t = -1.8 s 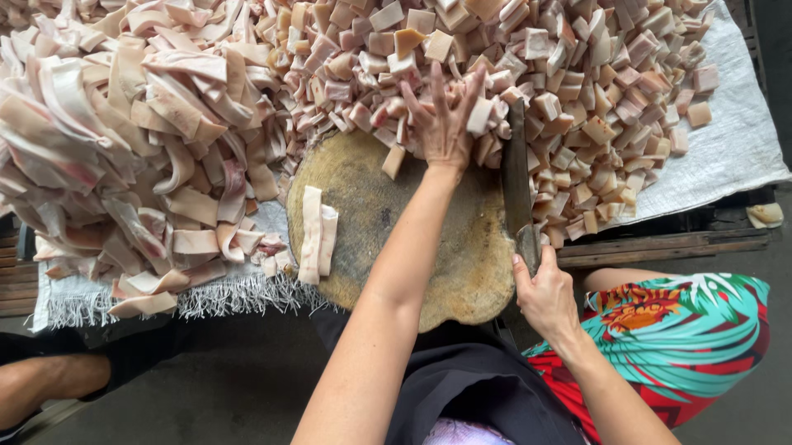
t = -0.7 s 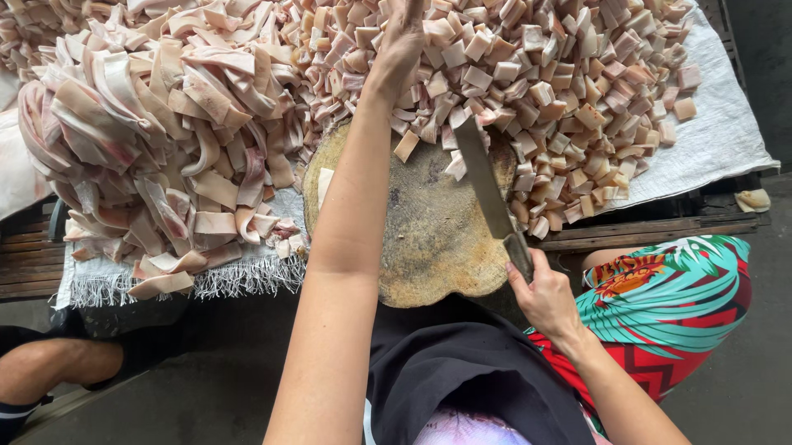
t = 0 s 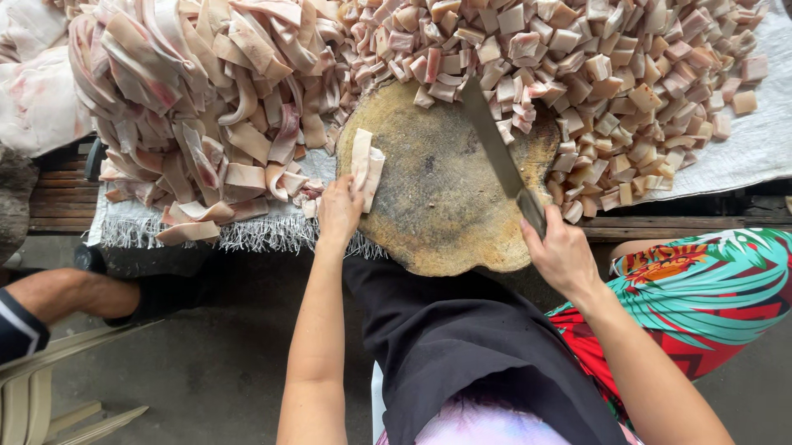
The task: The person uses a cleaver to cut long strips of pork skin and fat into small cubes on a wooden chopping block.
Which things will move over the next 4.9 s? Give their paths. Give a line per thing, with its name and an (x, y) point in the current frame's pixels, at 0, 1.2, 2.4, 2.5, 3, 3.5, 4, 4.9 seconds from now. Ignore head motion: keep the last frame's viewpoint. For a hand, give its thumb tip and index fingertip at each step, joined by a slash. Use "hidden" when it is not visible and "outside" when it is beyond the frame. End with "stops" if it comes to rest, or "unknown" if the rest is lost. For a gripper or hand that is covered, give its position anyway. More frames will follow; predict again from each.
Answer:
steel cleaver: (500, 155) (487, 134) (481, 141) (488, 116) (472, 154) (458, 156) (450, 165) (491, 171)
long pale pork skin strip: (360, 161) (442, 185) (441, 184) (445, 181) (442, 185) (442, 180) (451, 179) hidden
left hand: (358, 193)/(349, 176) (409, 200)/(406, 193) (424, 192)/(421, 184) (429, 189)/(427, 181) (428, 188)/(427, 181) (432, 179)/(429, 175) (436, 181)/(434, 173) (384, 185)/(378, 177)
right hand: (523, 222)/(538, 214) (516, 219)/(531, 208) (508, 208)/(523, 207) (509, 205)/(525, 200) (499, 216)/(513, 214) (488, 222)/(502, 217) (476, 222)/(495, 215) (519, 232)/(535, 225)

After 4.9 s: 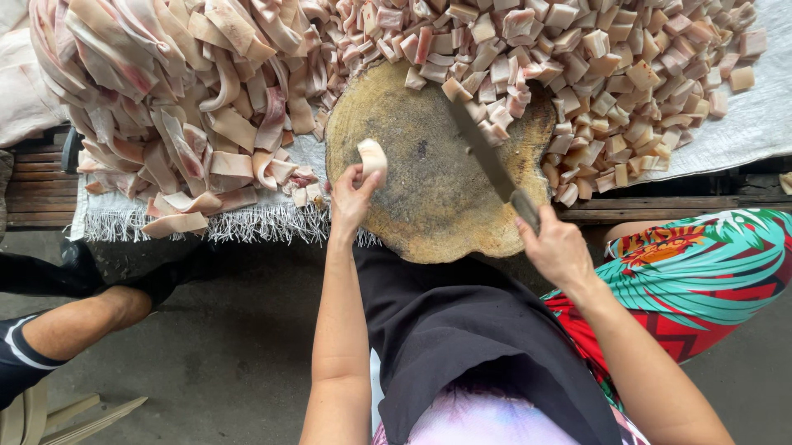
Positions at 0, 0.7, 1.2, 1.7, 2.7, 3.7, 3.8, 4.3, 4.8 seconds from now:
steel cleaver: (488, 158) (500, 151) (458, 143) (484, 94) (436, 152) (485, 150) (483, 154) (485, 152) (478, 141)
short pinkish pork skin strip: (371, 162) (447, 164) (445, 161) (443, 168) (439, 170) hidden hidden hidden hidden
handful of pork skin strips: hidden hidden hidden hidden hidden (274, 107) (276, 107) (273, 111) (289, 114)
left hand: (376, 174)/(369, 166) (432, 177)/(422, 171) (422, 175)/(417, 168) (430, 173)/(426, 168) (426, 175)/(421, 171) (294, 113)/(253, 101) (306, 109)/(262, 96) (284, 108)/(265, 96) (304, 119)/(292, 90)
right hand: (517, 221)/(533, 214) (522, 219)/(537, 214) (483, 199)/(502, 196) (502, 192)/(519, 185) (470, 212)/(488, 209) (508, 216)/(529, 213) (505, 217)/(524, 212) (507, 213)/(528, 211) (502, 210)/(523, 206)

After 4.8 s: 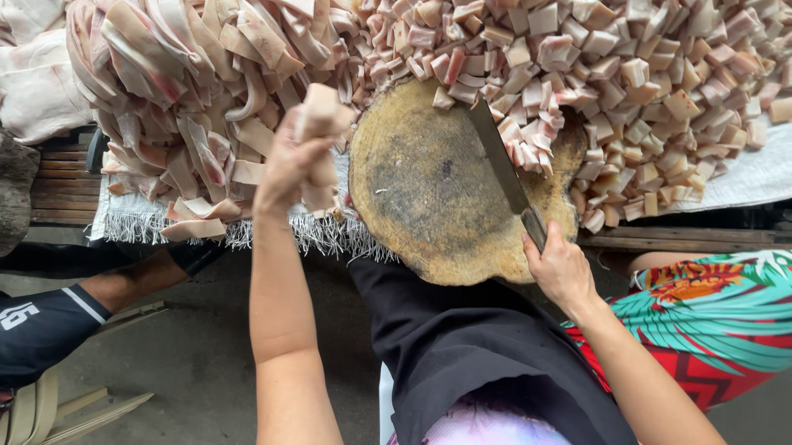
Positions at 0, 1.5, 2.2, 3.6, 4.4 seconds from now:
steel cleaver: (504, 167) (511, 164) (506, 161) (487, 166) (491, 151)
long pale pork skin strip: hidden (483, 187) (447, 196) (440, 205) (453, 196)
left hand: (333, 142)/(323, 112) (399, 183)/(378, 176) (410, 203)/(407, 193) (414, 206)/(410, 201) (434, 197)/(433, 192)

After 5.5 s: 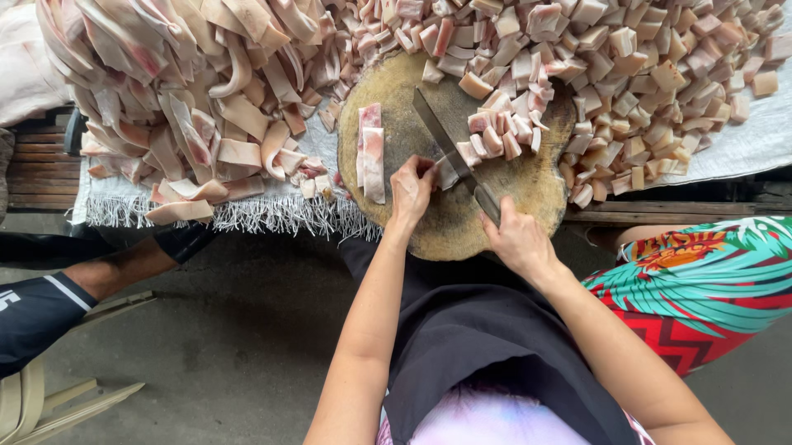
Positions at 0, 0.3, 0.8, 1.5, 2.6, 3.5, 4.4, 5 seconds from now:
steel cleaver: (450, 148) (480, 139) (468, 102) (473, 126) (484, 110) (488, 86) (476, 92) (506, 93)
white and pink pork skin strip: (374, 164) (374, 164) (374, 164) (370, 158) (445, 160) (449, 161) stops
left hand: (431, 163)/(431, 161) (413, 170)/(428, 144) (449, 176)/(437, 156) (382, 171)/(361, 148) (421, 168)/(418, 165) (432, 171)/(425, 160) (443, 167)/(436, 157) (443, 170)/(435, 152)
right hand: (480, 211)/(501, 206) (508, 209)/(529, 209) (499, 205)/(515, 196) (507, 216)/(522, 210) (515, 199)/(530, 194) (511, 192)/(526, 178) (502, 197)/(519, 188) (525, 190)/(539, 189)

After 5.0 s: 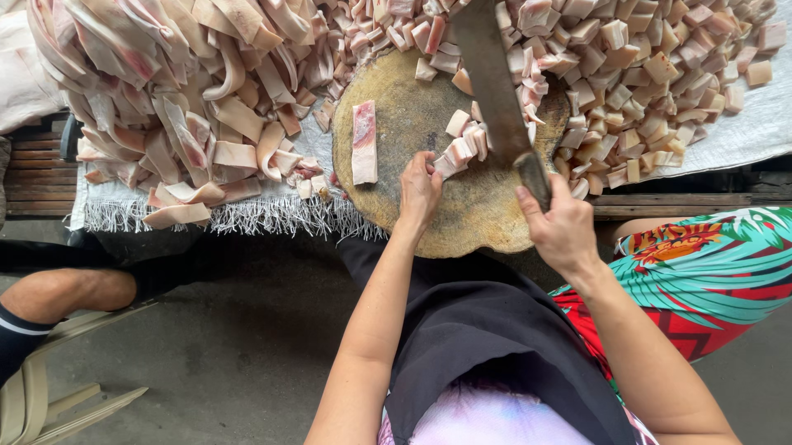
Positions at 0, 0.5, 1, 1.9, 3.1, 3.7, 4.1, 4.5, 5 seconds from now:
steel cleaver: (497, 96) (566, 130) (539, 117) (494, 131) (496, 131) (454, 87) (488, 106) (454, 136) (502, 83)
pork skin strip with red patch: (364, 142) (364, 142) (388, 107) (437, 158) (452, 146) (430, 160) (425, 161) (438, 157) (440, 162)
bunch of pork skin cubes: (476, 132) (506, 100) stops
left hand: (438, 173)/(430, 155) (491, 117)/(472, 72) (382, 128)/(382, 94) (417, 171)/(410, 154) (451, 139)/(445, 134) (409, 178)/(394, 173) (405, 173)/(399, 168) (417, 170)/(414, 163) (426, 167)/(425, 160)
right hand: (519, 192)/(533, 191) (563, 207)/(577, 211) (553, 202)/(566, 199) (523, 198)/(544, 193) (524, 197)/(545, 194) (490, 181)/(506, 176) (520, 182)/(534, 182) (487, 196)/(507, 189) (511, 181)/(526, 178)

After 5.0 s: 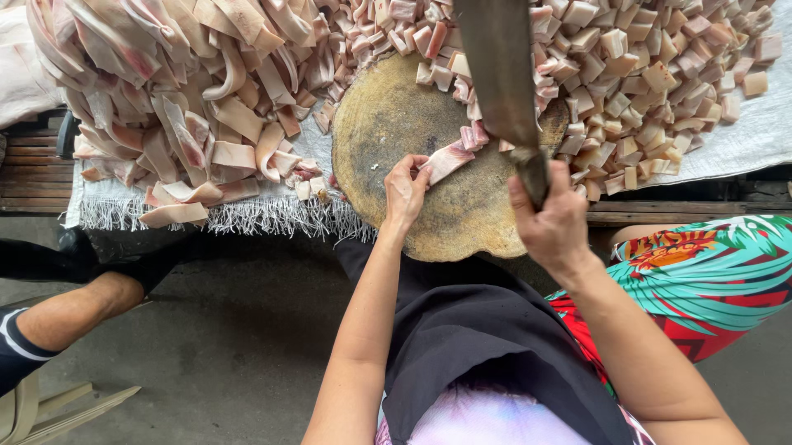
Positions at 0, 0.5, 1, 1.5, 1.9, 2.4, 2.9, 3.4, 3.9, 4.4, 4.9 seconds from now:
steel cleaver: (507, 84) (479, 111) (449, 142) (573, 107) (580, 110) (582, 102) (487, 140) (463, 163) (490, 129) (505, 139) (503, 138)
bunch of pork skin cubes: (513, 95) (513, 95) (513, 95) (502, 109) (515, 32) (491, 13) (482, 20) stops
handful of pork skin strips: hidden hidden hidden hidden hidden hidden outside (258, 3) (271, 19) (293, 70) (350, 99)
left hand: (428, 167)/(427, 160) (431, 169)/(432, 158) (432, 172)/(427, 162) (495, 177)/(451, 140) (489, 72)/(524, 25) (476, 54)/outside (318, 16)/outside outside (308, 53)/(275, 2) (303, 86)/(287, 47) (381, 129)/(363, 84)
right hand: (514, 183)/(529, 181) (510, 194)/(526, 193) (484, 211)/(503, 210) (571, 192)/(585, 191) (575, 193)/(595, 182) (577, 184)/(589, 186) (515, 214)/(524, 205) (498, 207)/(510, 196) (520, 186)/(538, 179) (528, 203)/(548, 198) (528, 206)/(550, 200)

